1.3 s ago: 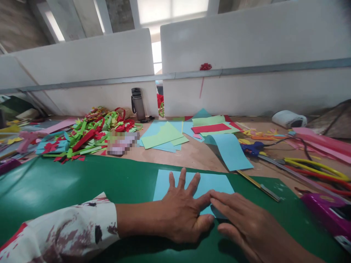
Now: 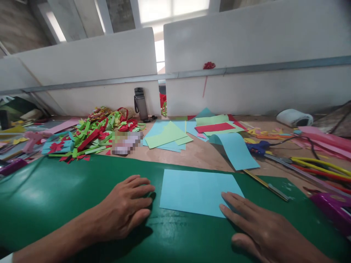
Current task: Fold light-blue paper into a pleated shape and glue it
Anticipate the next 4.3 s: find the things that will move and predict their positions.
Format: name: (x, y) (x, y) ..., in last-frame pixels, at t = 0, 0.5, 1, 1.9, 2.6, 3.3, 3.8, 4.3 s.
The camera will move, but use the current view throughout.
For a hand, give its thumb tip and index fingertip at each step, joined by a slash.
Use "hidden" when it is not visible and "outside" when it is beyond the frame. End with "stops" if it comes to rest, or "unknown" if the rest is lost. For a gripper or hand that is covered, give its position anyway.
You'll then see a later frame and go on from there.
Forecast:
light-blue folded paper sheet: (201, 192) (204, 189) (204, 193) (201, 191) (202, 194) (202, 181) (196, 164) (202, 172)
left hand: (151, 213)/(157, 210) (189, 208)/(200, 201) (191, 218)/(207, 214) (204, 236)/(216, 220) (160, 217)/(169, 215) (193, 197)/(198, 181) (189, 153)/(197, 157) (190, 154)/(190, 157)
right hand: (233, 232)/(221, 209) (210, 232)/(200, 209) (253, 262)/(232, 219) (238, 243)/(225, 222) (260, 223)/(258, 234) (255, 205)/(244, 193) (219, 163)/(209, 158) (214, 176)/(211, 180)

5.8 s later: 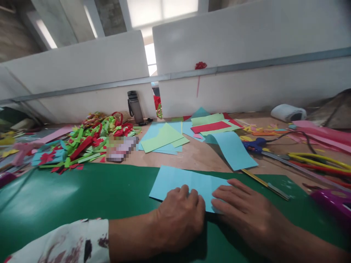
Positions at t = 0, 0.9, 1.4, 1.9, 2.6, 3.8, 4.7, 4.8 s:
left hand: (194, 211)/(195, 210) (195, 212)/(191, 216) (171, 201)/(169, 211) (145, 182)/(146, 191) (192, 201)/(189, 214) (190, 198)/(187, 205) stops
right hand: (224, 204)/(213, 208) (212, 206)/(216, 222) (233, 209)/(229, 223) (235, 206)/(229, 216) (232, 207)/(235, 220) (222, 203)/(233, 216) (221, 202)/(230, 214) (221, 202)/(228, 213)

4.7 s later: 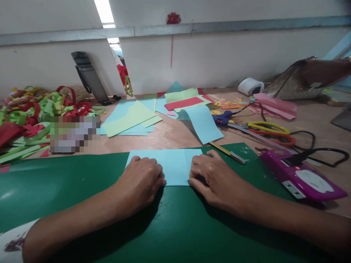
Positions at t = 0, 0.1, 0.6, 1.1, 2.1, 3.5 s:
left hand: (162, 177)/(155, 186) (162, 178)/(156, 186) (161, 180)/(157, 186) (159, 180)/(157, 186) (160, 178)/(155, 187) (153, 178)/(158, 180)
right hand: (191, 177)/(198, 187) (191, 177)/(197, 186) (191, 175)/(198, 184) (193, 177)/(201, 186) (206, 175)/(219, 186) (207, 173)/(196, 176)

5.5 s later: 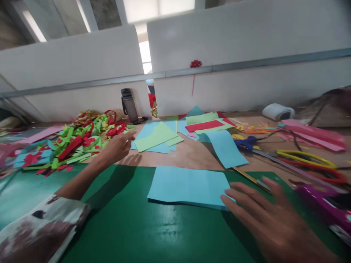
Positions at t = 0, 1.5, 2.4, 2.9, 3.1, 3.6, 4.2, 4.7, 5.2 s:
left hand: (130, 141)/(138, 134) (170, 200)/(168, 207) (163, 191)/(157, 202) (161, 195)/(157, 202) (161, 195)/(157, 202) (160, 195)/(157, 201) (159, 196)/(160, 197) (164, 206)/(194, 206) (163, 202)/(177, 204)

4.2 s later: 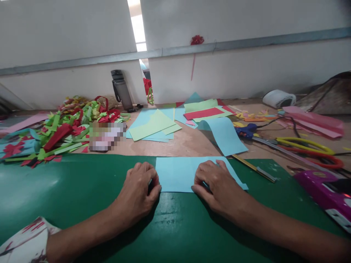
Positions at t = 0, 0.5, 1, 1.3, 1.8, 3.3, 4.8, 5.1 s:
left hand: (155, 184)/(157, 185) (161, 194)/(191, 194) (160, 190)/(174, 192) (134, 184)/(152, 190) (218, 254)/(197, 186) (212, 248)/(202, 189) (225, 248)/(210, 189) (196, 232)/(187, 185)
right hand: (195, 182)/(201, 190) (195, 183)/(200, 190) (197, 182)/(199, 189) (196, 183)/(200, 190) (198, 180)/(200, 188) (238, 188)/(237, 191) (242, 201)/(220, 196) (228, 201)/(212, 195)

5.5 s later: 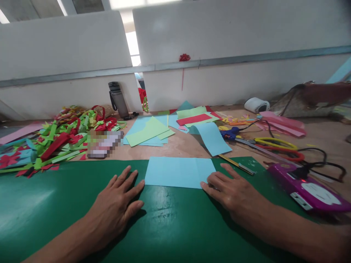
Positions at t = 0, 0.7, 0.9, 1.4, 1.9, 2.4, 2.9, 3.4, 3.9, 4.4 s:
left hand: (144, 202)/(146, 183) (186, 221)/(181, 193) (186, 228)/(177, 191) (182, 222)/(176, 190) (180, 223)/(175, 189) (179, 198)/(177, 193) (184, 186)/(172, 189) (166, 188)/(148, 190) (141, 181)/(127, 189) (187, 224)/(179, 180)
right hand: (220, 192)/(203, 188) (184, 184)/(187, 188) (177, 185)/(184, 185) (190, 186)/(199, 184) (224, 182)/(235, 184) (185, 186)/(194, 186) (191, 186)/(201, 186) (193, 187)/(201, 186) (193, 185)/(201, 185) (186, 183)/(197, 184)

